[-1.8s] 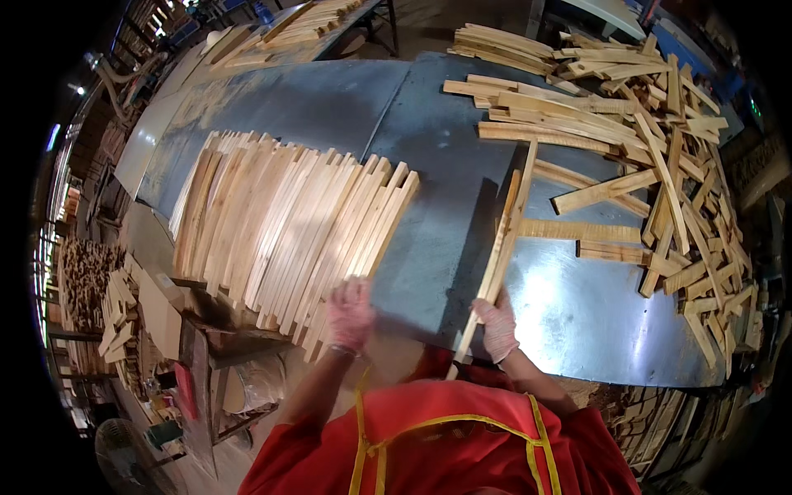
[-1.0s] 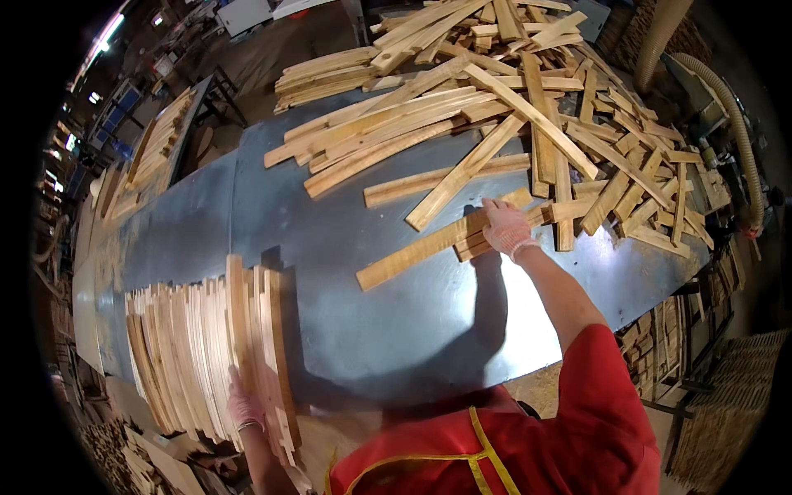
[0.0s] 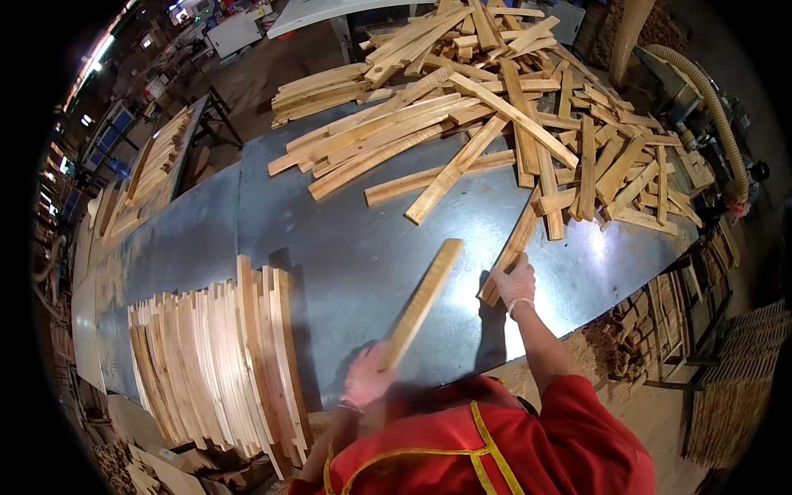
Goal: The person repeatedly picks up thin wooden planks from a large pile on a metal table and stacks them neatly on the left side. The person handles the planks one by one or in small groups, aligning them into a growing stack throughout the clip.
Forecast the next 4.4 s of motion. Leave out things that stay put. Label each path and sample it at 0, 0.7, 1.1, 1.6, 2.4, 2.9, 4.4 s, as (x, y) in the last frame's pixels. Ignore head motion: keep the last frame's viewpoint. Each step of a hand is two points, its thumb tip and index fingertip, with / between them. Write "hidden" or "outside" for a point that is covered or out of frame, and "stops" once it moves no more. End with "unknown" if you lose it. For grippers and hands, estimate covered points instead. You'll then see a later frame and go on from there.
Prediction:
yellowish wooden plank: (421, 303) (391, 308) (290, 333) hidden hidden hidden hidden
brownish wooden plank: (514, 247) (402, 309) (302, 335) hidden hidden hidden hidden
small bunch of wooden planks: hidden hidden hidden (602, 183) (593, 179) (590, 178) (409, 308)
left hand: (395, 372)/(382, 340) (399, 356)/(386, 350) (306, 398)/(285, 383) (383, 376)/(365, 348) (380, 392)/(364, 372) (461, 278)/(445, 251) (400, 375)/(374, 362)
right hand: (495, 272)/(524, 253) (396, 388)/(395, 371) (616, 233)/(624, 247) (579, 204)/(579, 206) (556, 230)/(565, 231) (581, 192)/(573, 194) (409, 349)/(403, 334)

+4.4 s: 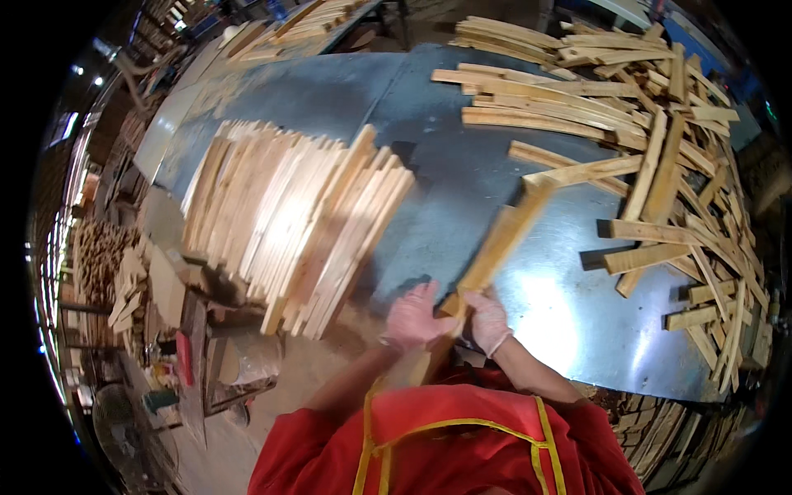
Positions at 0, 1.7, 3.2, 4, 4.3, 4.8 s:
small bunch of wooden planks: (489, 260) (379, 245) hidden hidden hidden hidden
saw-marked wooden plank: hidden (510, 311) (395, 241) hidden hidden hidden
pale wooden plank: hidden (695, 252) (670, 254) (662, 261) stops
bunch of three wooden planks: hidden (617, 202) (617, 202) (565, 265) (458, 273) (394, 267)
left hand: (438, 313)/(424, 287) (466, 336)/(474, 299) (513, 229)/(517, 195) (497, 331)/(502, 302) (422, 375)/(418, 340) (445, 359)/(441, 330)
right hand: (463, 295)/(465, 280) (640, 242)/(637, 247) (665, 261)/(684, 253) (569, 276)/(563, 277) (446, 305)/(462, 290) (589, 261)/(604, 249)

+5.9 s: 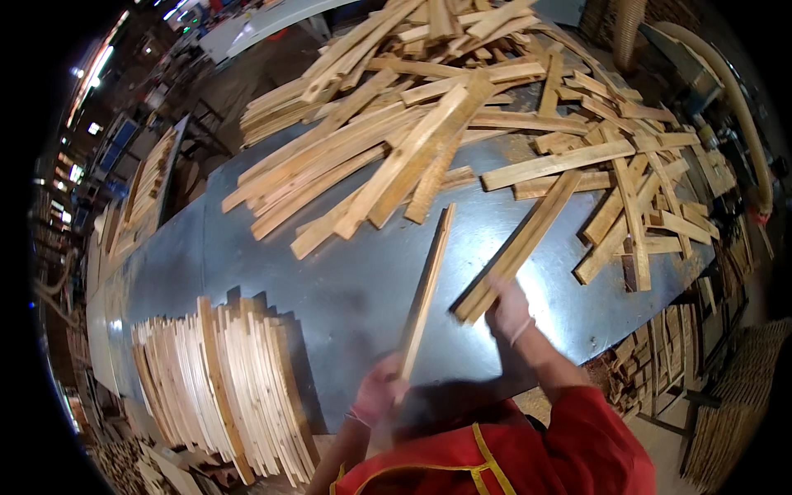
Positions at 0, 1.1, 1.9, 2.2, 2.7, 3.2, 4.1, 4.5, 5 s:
pale wooden plank: (424, 297) (282, 373) hidden hidden hidden hidden hidden hidden hidden
pair of wooden planks: (517, 247) (300, 379) (300, 379) (300, 379) hidden hidden hidden hidden hidden
bundle of wooden planks: (415, 155) (415, 155) (421, 235) (378, 314) (326, 352) (327, 367) (327, 367) (338, 362) (305, 391)
brown-streaked wooden plank: hidden hidden hidden (417, 273) (410, 280) (439, 265) (344, 371) (345, 358) (325, 379)
left hand: (408, 382)/(407, 361) (341, 306)/(314, 278) (413, 338)/(402, 325) (361, 399)/(333, 379) (358, 434)/(326, 417) (357, 455)/(332, 445) (347, 473)/(358, 479) (382, 441)/(359, 424) (362, 467)/(336, 438)
right hand: (494, 277)/(493, 269) (433, 221)/(441, 213) (422, 292)/(427, 281) (387, 386)/(400, 366) (346, 401)/(348, 377) (443, 300)/(454, 265) (351, 386)/(348, 362) (355, 379)/(360, 350) (328, 400)/(325, 388)

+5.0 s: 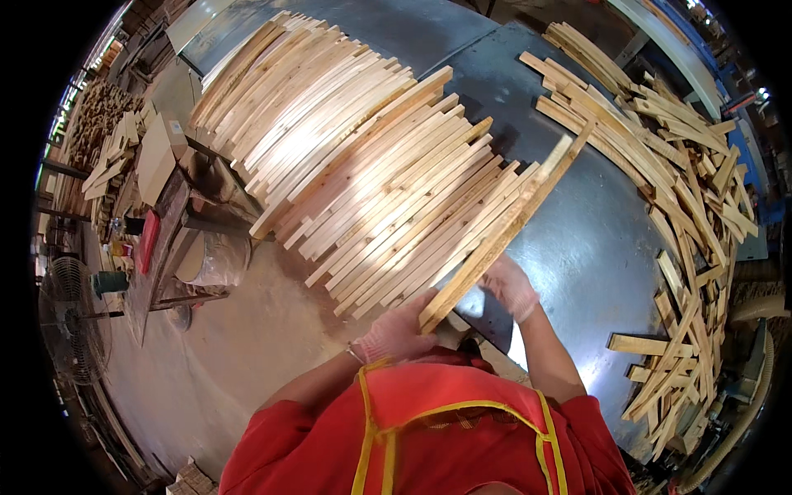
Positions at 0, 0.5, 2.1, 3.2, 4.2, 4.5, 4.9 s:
brown-streaked wooden plank: (491, 247) (468, 243) hidden hidden hidden hidden hidden
long pale wooden plank: (507, 225) (683, 180) (693, 165) stops
pair of light wooden planks: hidden hidden (591, 356) (494, 271) (467, 250) (467, 250) hidden
thin pale wooden plank: hidden hidden hidden (640, 310) (586, 325) (541, 284) (489, 250)
left hand: (434, 343)/(432, 295) (382, 269)/(385, 252) (553, 341)/(573, 328) (439, 348)/(440, 333) (509, 329)/(501, 302) (473, 328)/(471, 320) (447, 303)/(453, 278)
right hand: (480, 264)/(469, 251) (672, 204)/(659, 200) (654, 375)/(657, 377) (442, 351)/(447, 352) (566, 327)/(563, 321) (562, 318)/(573, 292) (591, 317)/(597, 301)

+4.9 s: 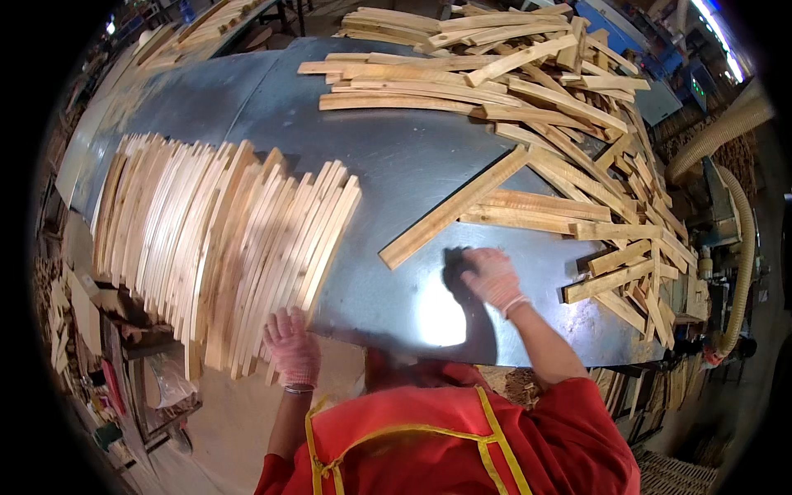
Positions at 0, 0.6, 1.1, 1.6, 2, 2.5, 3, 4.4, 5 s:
thin pale wooden plank: (324, 266) (311, 279) hidden hidden hidden hidden hidden hidden hidden
tan wooden plank: (454, 207) (457, 217) (330, 270) hidden hidden hidden hidden hidden hidden
reddish wooden plank: (542, 204) (506, 251) (430, 248) (333, 283) (333, 283) (333, 283) (329, 270) hidden hidden
light wooden plank: (526, 220) (499, 269) (516, 280) (516, 280) (480, 259) (360, 268) (345, 265) (337, 286) hidden
thin whitish wooden plank: hidden hidden hidden hidden hidden hidden (531, 230) (402, 263) (338, 285)
thin wooden plank: hidden hidden hidden hidden hidden hidden hidden (462, 263) (351, 283)
left hand: (312, 331)/(300, 308) (405, 279)/(400, 252) (301, 360)/(291, 341) (275, 379)/(277, 380) (269, 351)/(279, 357) (218, 330)/(245, 319) (294, 357)/(283, 338) (371, 351)/(364, 334) (366, 357)/(353, 325)
right hand: (469, 272)/(470, 253) (523, 258)/(519, 240) (442, 219)/(439, 221) (431, 284)/(428, 253) (499, 271)/(494, 247) (367, 267)/(371, 279) (341, 273)/(350, 250) (443, 304)/(453, 284) (497, 278)/(514, 265)

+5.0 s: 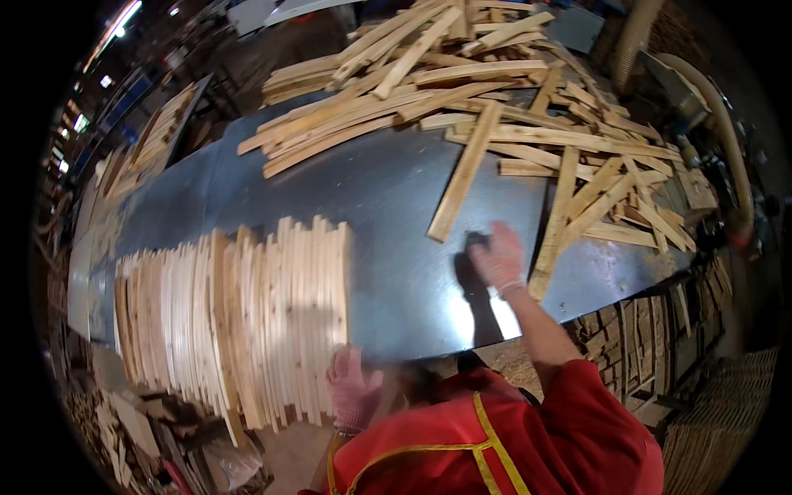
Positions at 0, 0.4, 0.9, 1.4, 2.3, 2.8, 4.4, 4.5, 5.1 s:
yellowish wooden plank: (556, 223) (482, 260) (441, 272) (443, 263) hidden hidden hidden hidden hidden
tan wooden plank: (465, 171) (465, 171) (466, 154) (472, 252) hidden hidden hidden hidden hidden
knotty wooden plank: hidden (506, 140) (487, 164) (474, 280) (446, 277) (458, 255) hidden hidden hidden
light wooden plank: hidden (597, 213) (597, 213) (597, 213) (597, 213) (580, 218) (517, 195) (517, 197) (461, 310)
pale wooden plank: hidden hidden hidden hidden (668, 225) (668, 225) (659, 224) (659, 220) (489, 248)
left hand: (379, 371)/(357, 347) (414, 296)/(394, 264) (422, 268)/(401, 242) (448, 363)/(441, 344) (432, 359)/(428, 347) (452, 340)/(446, 315) (489, 274)/(476, 253) (486, 275)/(476, 260) (448, 343)/(435, 321)
right hand: (473, 256)/(485, 237) (495, 296)/(511, 266) (501, 193)/(503, 169) (472, 291)/(463, 276) (530, 242)/(538, 235) (557, 239)/(553, 234) (640, 220)/(638, 218) (629, 225)/(628, 221) (481, 325)/(475, 318)

